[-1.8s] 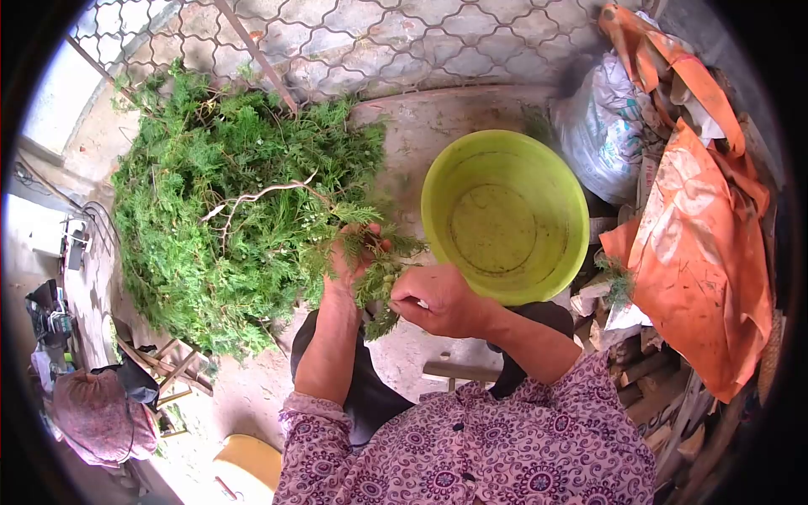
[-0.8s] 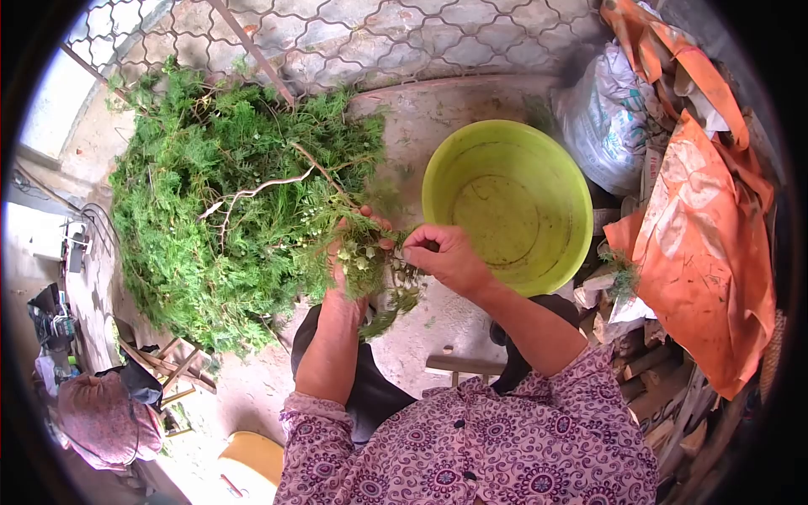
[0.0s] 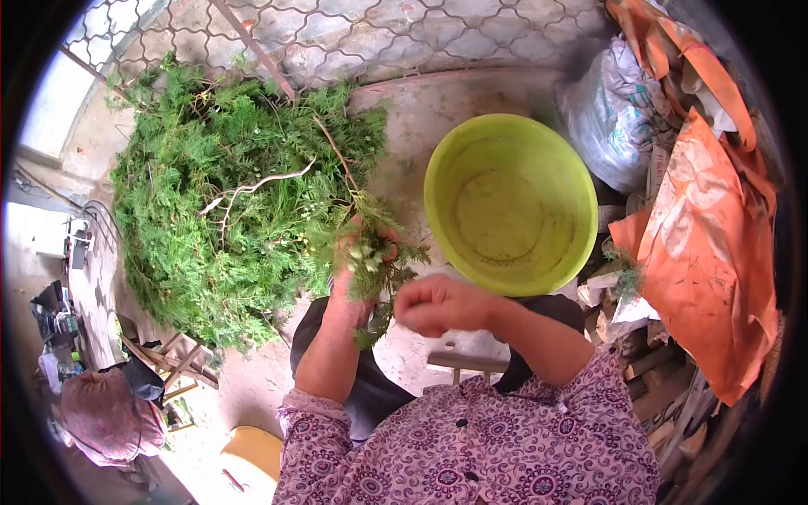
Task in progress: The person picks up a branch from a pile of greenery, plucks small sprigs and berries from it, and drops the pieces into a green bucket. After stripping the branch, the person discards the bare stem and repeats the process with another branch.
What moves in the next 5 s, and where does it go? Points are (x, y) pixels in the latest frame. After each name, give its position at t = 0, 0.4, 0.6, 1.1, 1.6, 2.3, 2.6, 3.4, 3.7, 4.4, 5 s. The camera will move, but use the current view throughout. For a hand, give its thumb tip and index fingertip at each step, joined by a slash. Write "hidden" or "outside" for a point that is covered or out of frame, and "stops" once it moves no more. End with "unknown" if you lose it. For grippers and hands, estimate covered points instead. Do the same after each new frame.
leafy cypress branch with berries: (369, 232) (382, 230) (385, 231) (393, 228) (378, 227) (369, 220) (376, 218) (388, 223) (399, 225) (389, 223) (401, 230)
left hand: (351, 221)/(376, 216) (366, 219)/(387, 222) (374, 219)/(390, 221) (384, 214)/(402, 211) (393, 229)/(397, 220) (377, 219)/(386, 221) (388, 225)/(396, 225) (400, 225)/(407, 233) (421, 233)/(421, 237) (409, 234)/(410, 242) (430, 247)/(425, 249)
right hand: (408, 327)/(407, 326) (410, 279)/(411, 266) (414, 270)/(420, 254) (430, 238)/(440, 244) (434, 233)/(443, 254) (462, 235)/(454, 241) (454, 211)/(454, 221) (439, 249)/(436, 240) (454, 230)/(453, 217) (444, 237)/(442, 224) (467, 208)/(466, 210)

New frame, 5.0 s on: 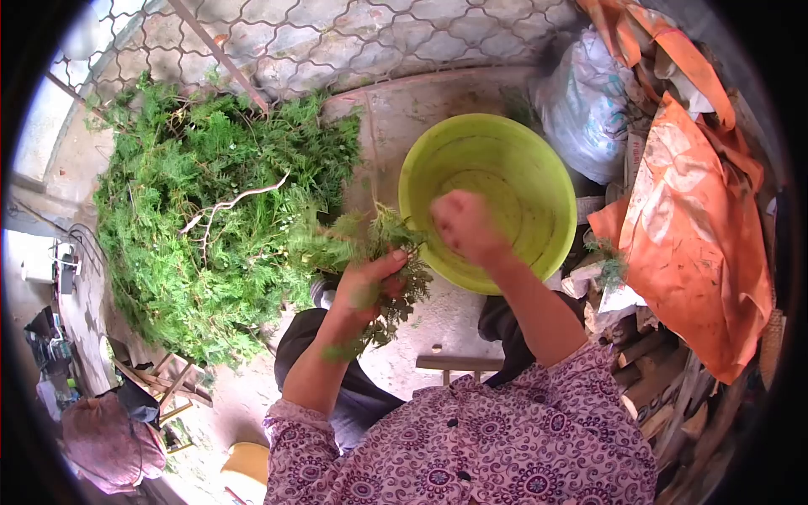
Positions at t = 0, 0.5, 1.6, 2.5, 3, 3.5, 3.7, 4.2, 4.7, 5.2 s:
leafy cypress branch with berries: (372, 237) (372, 240) (359, 233) (374, 233) (397, 239) (397, 235) (400, 234) (380, 235) (344, 220) (361, 224)
left hand: (402, 252)/(397, 254) (400, 252)/(397, 250) (385, 234)/(380, 250) (399, 241)/(402, 244) (405, 253)/(404, 236) (411, 244)/(411, 238) (409, 231)/(411, 226) (387, 223)/(389, 223) (327, 234)/(350, 238) (357, 230)/(379, 231)
right hand: (438, 211)/(437, 213) (424, 242)/(423, 234) (445, 228)/(442, 212) (426, 266)/(423, 263) (434, 237)/(437, 208) (426, 263)/(426, 248) (430, 252)/(434, 240) (410, 284)/(407, 269) (470, 211)/(470, 189) (413, 241)/(403, 234)

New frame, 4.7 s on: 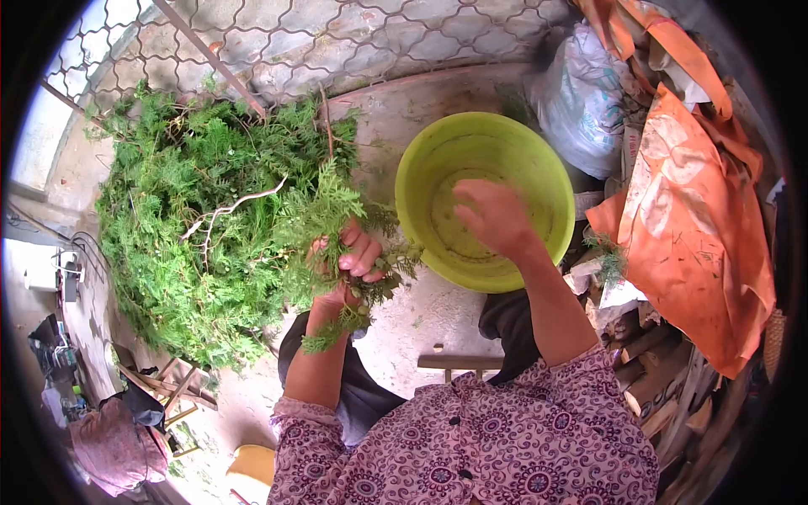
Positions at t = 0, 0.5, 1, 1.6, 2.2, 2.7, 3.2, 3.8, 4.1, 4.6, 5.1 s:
leafy cypress branch with berries: (336, 222) (354, 225) (369, 231) (364, 228) (372, 233) (366, 236) (349, 238) (364, 245) (355, 253) (367, 245) (363, 251)
left hand: (319, 236)/(343, 240) (349, 231)/(372, 232) (365, 233)/(385, 227) (364, 237)/(377, 231) (374, 251)/(379, 232) (372, 245)/(377, 229) (347, 243)/(358, 232) (373, 252)/(377, 237) (371, 256)/(374, 245) (379, 253)/(383, 236) (382, 259)/(381, 241)
right hand: (462, 209)/(462, 188) (405, 241)/(396, 234) (397, 272)/(390, 253) (405, 260)/(400, 235) (409, 255)/(405, 238) (401, 245)/(408, 239) (423, 239)/(420, 231) (406, 262)/(405, 245) (416, 268)/(400, 257) (407, 262)/(404, 252) (409, 260)/(411, 256)

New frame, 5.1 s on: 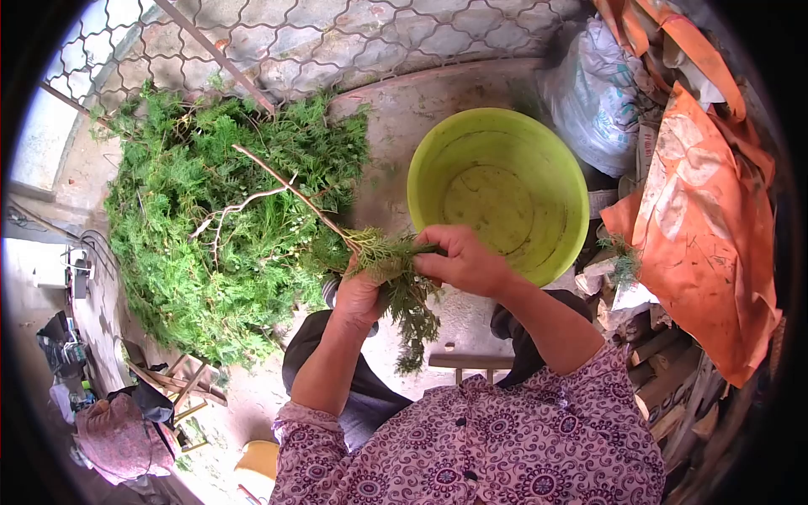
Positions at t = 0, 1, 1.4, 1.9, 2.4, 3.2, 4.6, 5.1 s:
leafy cypress branch with berries: (375, 254) (363, 241) (363, 240) (365, 247) (365, 242) (380, 248) (378, 240) (376, 240)
left hand: (394, 263)/(393, 243) (368, 246)/(384, 238) (371, 247)/(386, 239) (382, 251)/(391, 253) (375, 250)/(390, 237) (388, 251)/(399, 245) (366, 231)/(384, 221) (395, 240)/(408, 246)
right hand: (422, 264)/(424, 260) (405, 271)/(407, 261) (412, 260)/(412, 260) (436, 278)/(438, 281) (425, 268)/(422, 247) (422, 267)/(413, 267) (434, 233)/(428, 238) (424, 281)/(421, 269)

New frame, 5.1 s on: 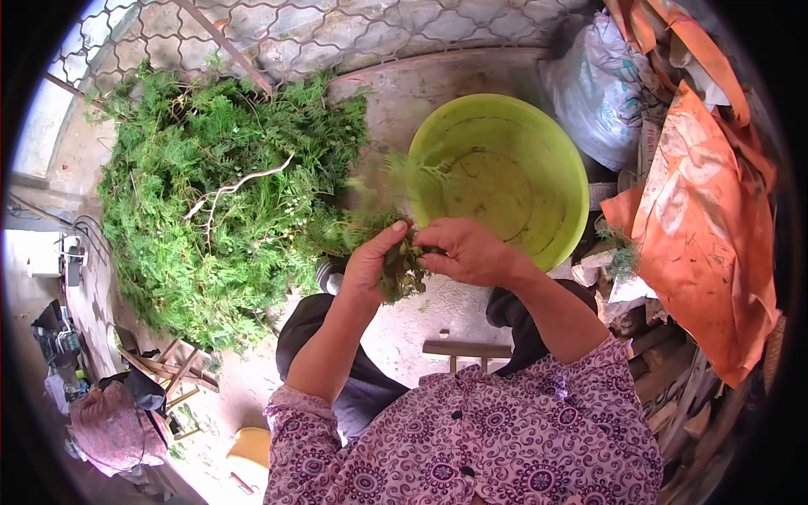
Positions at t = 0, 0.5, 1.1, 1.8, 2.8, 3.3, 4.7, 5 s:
left hand: (396, 220)/(409, 227) (397, 221)/(406, 225) (396, 226)/(406, 224) (396, 240)/(407, 242) (407, 229)/(417, 233) (406, 235)/(416, 238) (418, 253)/(421, 242) (425, 256)/(424, 241)
right hand: (425, 263)/(422, 251) (427, 237)/(427, 214) (424, 251)/(423, 241) (437, 267)/(437, 265) (425, 252)/(423, 233) (427, 239)/(427, 236) (430, 242)/(428, 241) (426, 245)/(431, 244)

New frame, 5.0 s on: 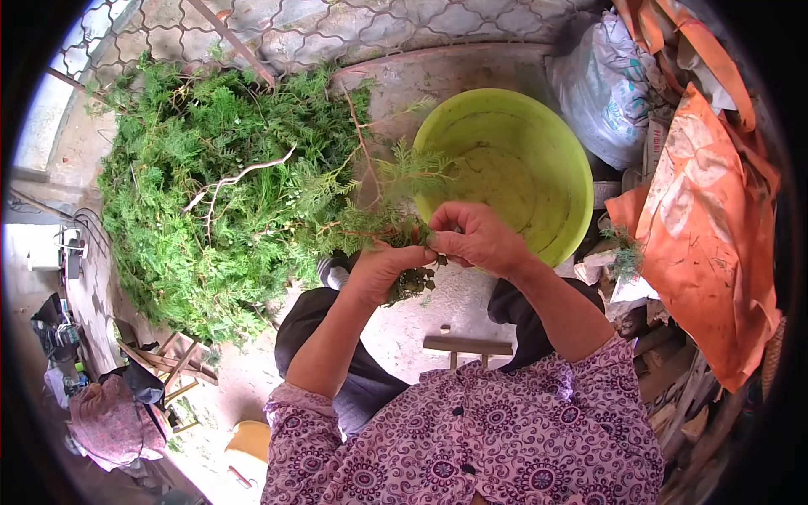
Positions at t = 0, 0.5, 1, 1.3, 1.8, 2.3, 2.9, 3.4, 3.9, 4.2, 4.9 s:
leafy cypress branch with berries: (377, 212) (382, 213) (375, 211) (380, 214) (371, 213) (363, 215) (360, 214) (361, 217) (361, 214) stops
left hand: (430, 252)/(429, 236) (421, 258)/(427, 242) (422, 247)/(423, 240) (422, 247)/(420, 241) (408, 234)/(414, 234) (401, 222)/(406, 227) (400, 215)/(409, 217) (409, 218)/(421, 217) (395, 212)/(400, 217) (378, 201)/(387, 202) (405, 206)/(417, 206)
right hand: (432, 240)/(436, 239) (437, 243)/(439, 247) (431, 237)/(426, 235) (429, 241)/(429, 238) (450, 209)/(444, 206) (422, 247)/(428, 240) (425, 247)/(421, 247) (424, 226)/(426, 230) (421, 259)/(423, 256) (480, 193)/(478, 180) (434, 248)/(432, 234)

